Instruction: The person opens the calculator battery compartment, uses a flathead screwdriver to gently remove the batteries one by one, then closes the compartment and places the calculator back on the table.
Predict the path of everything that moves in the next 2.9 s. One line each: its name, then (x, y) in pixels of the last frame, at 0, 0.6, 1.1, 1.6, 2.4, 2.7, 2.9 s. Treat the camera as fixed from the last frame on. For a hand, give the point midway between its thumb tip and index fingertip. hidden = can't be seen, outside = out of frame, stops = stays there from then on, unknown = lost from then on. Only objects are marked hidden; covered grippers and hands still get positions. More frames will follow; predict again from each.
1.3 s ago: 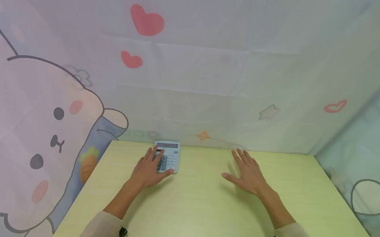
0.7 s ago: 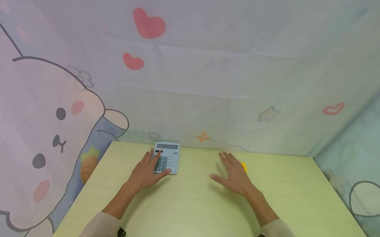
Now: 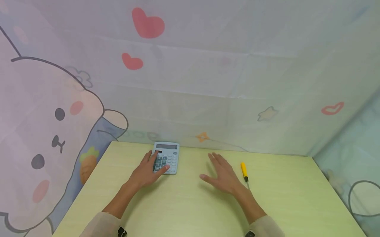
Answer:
left hand: (163, 156) (162, 155) (161, 153) (159, 151) stops

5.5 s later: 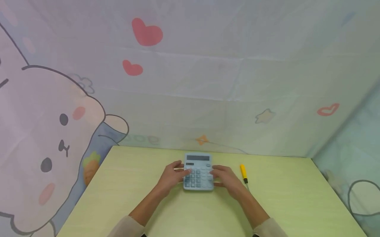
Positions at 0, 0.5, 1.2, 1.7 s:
left hand: (185, 162) (192, 166) stops

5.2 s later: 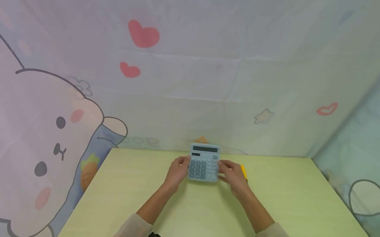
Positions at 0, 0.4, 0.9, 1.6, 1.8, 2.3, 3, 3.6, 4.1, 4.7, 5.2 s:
left hand: (188, 155) (188, 155) (187, 155) (187, 156) (187, 156) (188, 155) (190, 157) (191, 159) (190, 159) (189, 161) (190, 165)

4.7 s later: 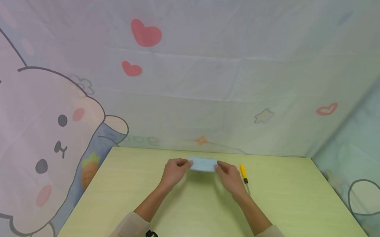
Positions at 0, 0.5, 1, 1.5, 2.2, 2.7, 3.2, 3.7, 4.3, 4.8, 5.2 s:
light blue calculator: (203, 164) (203, 167) (203, 168) (203, 170) (203, 173) stops
light blue battery cover: hidden (203, 169) (203, 171) (203, 173) (203, 176) stops
left hand: (190, 159) (191, 164) (190, 166) (190, 167) (190, 169) (190, 171) (190, 172) (190, 173) (191, 168) (195, 168) (198, 169)
right hand: (212, 161) (213, 162) (212, 164) (213, 166) (212, 169) (212, 171) (212, 173) (212, 173) (213, 172) (211, 169) (208, 169)

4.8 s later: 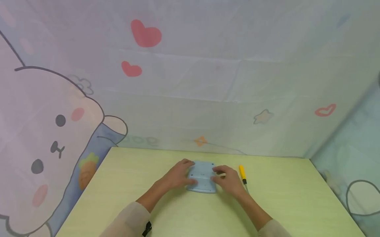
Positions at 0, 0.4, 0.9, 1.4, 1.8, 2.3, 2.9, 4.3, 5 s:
right hand: (210, 170) (206, 170) (202, 171) stops

